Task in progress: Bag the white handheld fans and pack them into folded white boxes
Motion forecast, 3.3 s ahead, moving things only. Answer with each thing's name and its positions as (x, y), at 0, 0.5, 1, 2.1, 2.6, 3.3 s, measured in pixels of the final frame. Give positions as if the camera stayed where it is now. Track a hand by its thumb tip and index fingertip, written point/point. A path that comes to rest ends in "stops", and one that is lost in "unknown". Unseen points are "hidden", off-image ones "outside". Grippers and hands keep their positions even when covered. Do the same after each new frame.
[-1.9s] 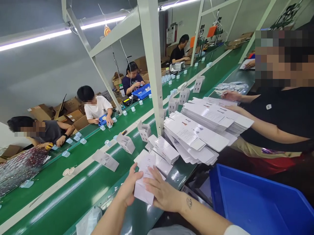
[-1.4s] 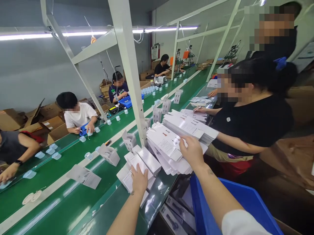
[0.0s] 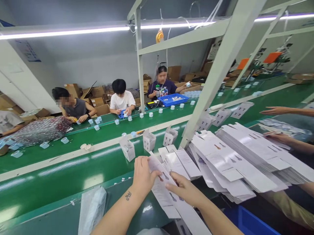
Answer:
white product box: (169, 193) (148, 213) (140, 193) (146, 233) (130, 228) outside
left hand: (157, 171)/(151, 160) (133, 185)/(131, 188) (100, 155)/(105, 157) (119, 234)/outside (118, 206)/(117, 185) (122, 216)/(122, 183)
right hand: (165, 184)/(169, 185) (159, 225)/(134, 188) (144, 217)/(132, 171) outside/(127, 203) outside/(129, 179) outside/(130, 225)

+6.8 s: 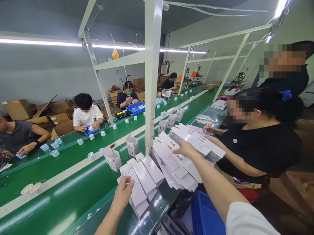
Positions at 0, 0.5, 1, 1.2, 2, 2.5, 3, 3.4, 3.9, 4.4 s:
white product box: (171, 155) (139, 207) outside outside outside outside outside outside outside outside
left hand: (134, 179)/(132, 180) (125, 194)/(126, 184) (81, 233)/(75, 220) outside outside unknown
right hand: (174, 152)/(178, 147) (139, 206)/(141, 175) outside outside outside outside outside outside outside outside

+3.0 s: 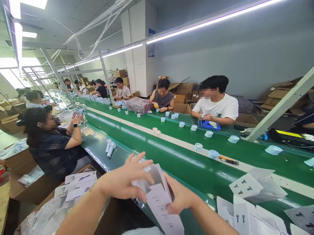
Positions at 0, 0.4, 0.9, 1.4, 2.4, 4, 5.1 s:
white product box: (161, 201) (161, 199) (151, 182) (152, 176) (180, 205) (240, 226) hidden
left hand: (145, 191)/(147, 179) (156, 177)/(155, 164) (144, 169)/(150, 164) (149, 172)/(152, 167) (177, 203)/(185, 183) (228, 214)/(212, 194) (243, 214)/(234, 196)
right hand: (170, 219)/(150, 173) (162, 204)/(155, 171) (155, 202)/(158, 186) (148, 191)/(156, 164) (173, 225)/(181, 189) unknown

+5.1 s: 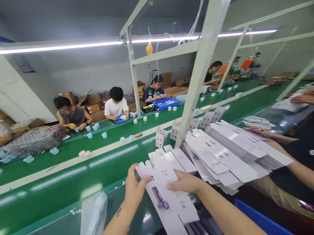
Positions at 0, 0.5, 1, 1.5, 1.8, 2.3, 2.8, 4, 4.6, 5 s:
white product box: (166, 196) (123, 213) outside outside outside outside (99, 231) (127, 215) (153, 171) hidden
white product box: (211, 151) (211, 151) (211, 151) (211, 151) (211, 151) (211, 151) (211, 151) (211, 151) (211, 151) (206, 147)
left hand: (147, 174)/(141, 167) (117, 209)/(112, 206) outside outside/(41, 233) outside outside/(77, 215) outside/(93, 219) (114, 198)/(125, 199) (158, 174)/(147, 167) unknown
right hand: (168, 186)/(161, 180) (119, 226)/(111, 212) outside/(56, 227) outside/(55, 226) outside outside outside/(96, 207) outside/(121, 222) (213, 149)/(223, 148) (210, 149)/(223, 145)

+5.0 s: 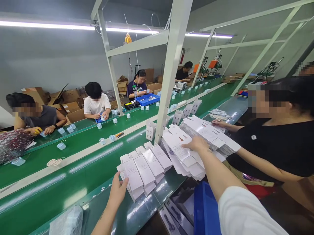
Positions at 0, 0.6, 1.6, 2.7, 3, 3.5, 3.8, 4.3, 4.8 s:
white product box: (179, 144) (129, 207) outside outside outside outside outside (101, 204) (120, 186)
right hand: (183, 144)/(193, 140) (126, 216)/(127, 191) outside outside outside/(51, 231) outside/(59, 231) outside/(71, 217) (145, 176)/(144, 167) (182, 145)/(194, 140)

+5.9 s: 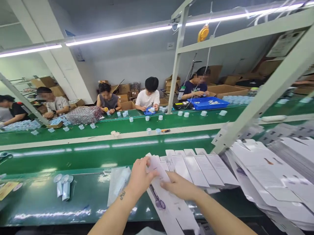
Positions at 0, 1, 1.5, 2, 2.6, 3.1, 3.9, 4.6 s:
white product box: (166, 199) (142, 186) (140, 184) (144, 173) (153, 183) (161, 186) (150, 183) (168, 170)
left hand: (156, 171)/(150, 161) (133, 174)/(130, 162) (132, 177)/(135, 164) (139, 165)/(139, 160) (156, 181)/(150, 168) (161, 184)/(160, 171) (153, 175)/(149, 170) (167, 163)/(160, 160)
right hand: (160, 185)/(155, 182) (144, 198)/(136, 163) (148, 195)/(142, 187) (148, 189)/(140, 160) (156, 200)/(153, 161) (165, 206)/(161, 163) (163, 207)/(156, 188) (274, 170)/(297, 172)

